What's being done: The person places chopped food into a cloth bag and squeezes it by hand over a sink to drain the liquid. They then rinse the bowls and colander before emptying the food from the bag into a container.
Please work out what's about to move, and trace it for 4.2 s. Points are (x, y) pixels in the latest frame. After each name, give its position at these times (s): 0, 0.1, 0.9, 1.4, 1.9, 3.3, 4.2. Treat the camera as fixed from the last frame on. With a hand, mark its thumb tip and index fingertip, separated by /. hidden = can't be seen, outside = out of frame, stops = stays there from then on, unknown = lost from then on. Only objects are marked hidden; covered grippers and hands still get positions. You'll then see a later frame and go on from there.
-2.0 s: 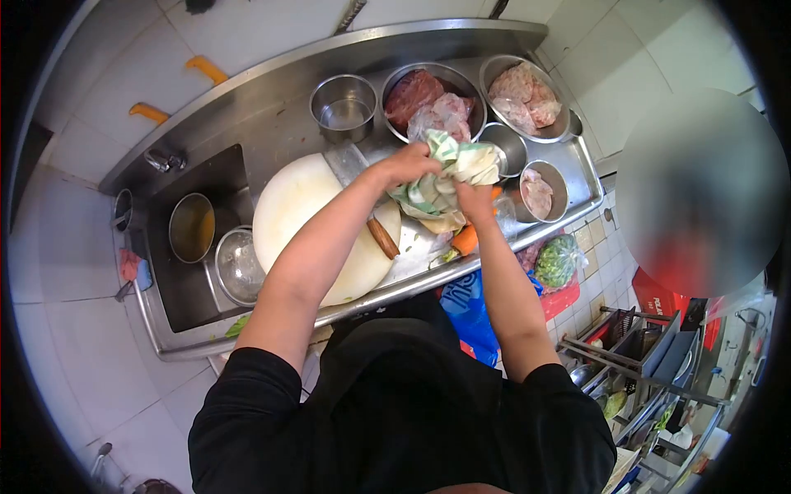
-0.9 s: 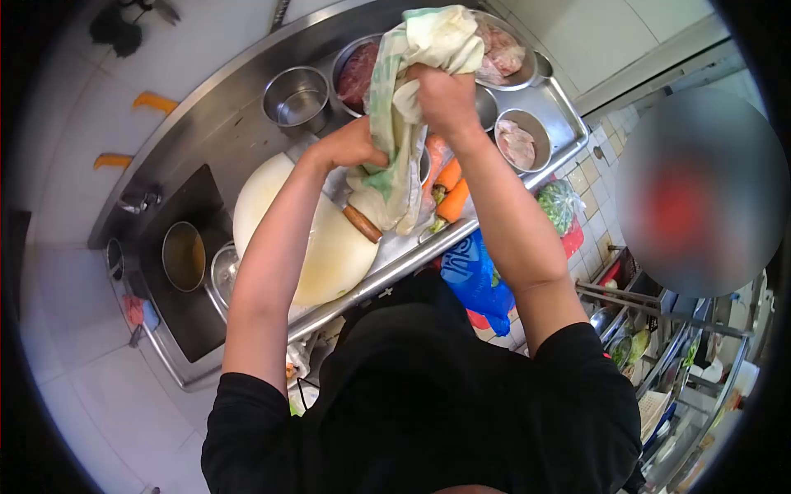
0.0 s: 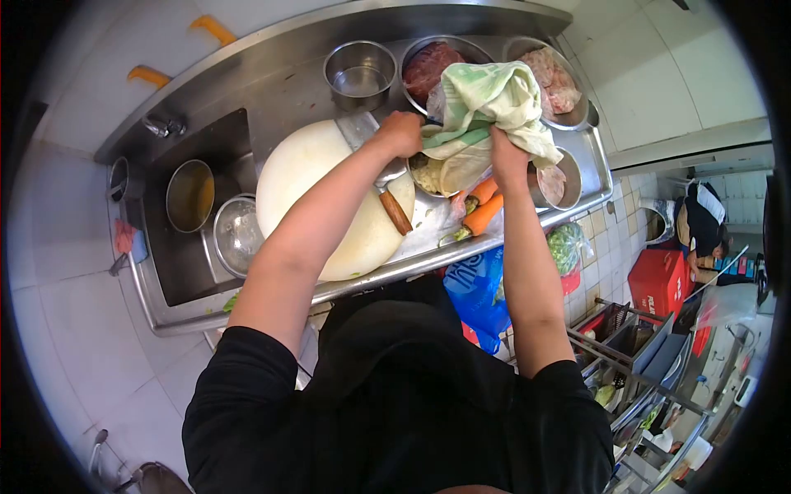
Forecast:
green and white cloth bag: (488, 111) (488, 109) (493, 75) (565, 98) (589, 199) (417, 194) (99, 373)
small steel bowl: (436, 172) (436, 172) (453, 164) (445, 162) (439, 169) (314, 205) hidden
left hand: (421, 135)/(425, 120) (417, 138)/(421, 126) (417, 132)/(417, 128) (425, 129)/(421, 122) (435, 144)/(429, 134) (276, 260)/(241, 211) (90, 398)/(81, 375)
right hand: (493, 122)/(503, 107) (493, 117)/(502, 103) (503, 74)/(512, 58) (587, 101)/(591, 88) (612, 203)/(614, 192) (569, 178)/(498, 95) (74, 347)/(69, 329)

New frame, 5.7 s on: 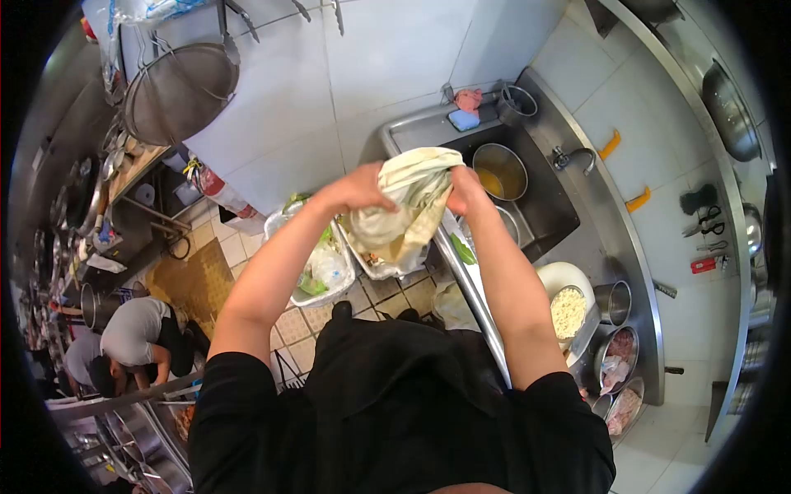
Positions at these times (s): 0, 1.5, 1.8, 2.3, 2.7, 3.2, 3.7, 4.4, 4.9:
green and white cloth bag: (405, 201) (343, 163) (333, 172) (318, 192) (346, 186) (328, 150) (334, 190) (370, 153) (367, 157)
left hand: (396, 194)/(399, 176) (337, 133)/(356, 138) (316, 147)/(336, 150) (287, 182)/(309, 162) (309, 171)/(294, 159) (314, 77)/(336, 82) (357, 142)/(354, 123) (314, 74)/(318, 73) (348, 79)/(341, 72)
right hand: (442, 155)/(426, 159) (351, 185)/(351, 177) (333, 194)/(344, 182) (324, 167)/(325, 158) (394, 104)/(375, 100) (389, 122)/(407, 112) (396, 88)/(374, 103) (437, 135)/(447, 118) (445, 101)/(440, 97)

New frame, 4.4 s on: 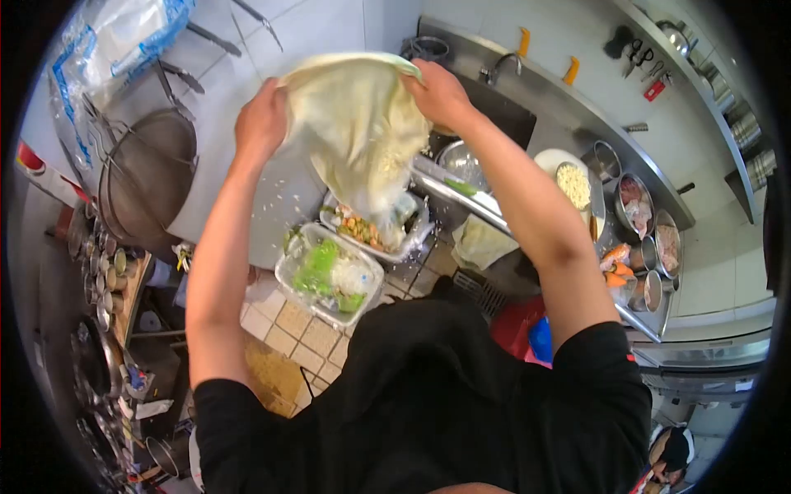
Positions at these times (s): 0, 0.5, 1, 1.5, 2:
green and white cloth bag: (358, 130) (351, 140) (353, 172) (440, 142) (515, 301)
left hand: (277, 89)/(277, 89) (305, 82)/(291, 83) (347, 87)/(300, 54) (410, 171)/(403, 156) (502, 293)/(504, 275)
right hand: (405, 87)/(403, 72) (392, 62)/(384, 63) (365, 76)/(371, 62) (514, 77)/(502, 54) (541, 309)/(536, 300)

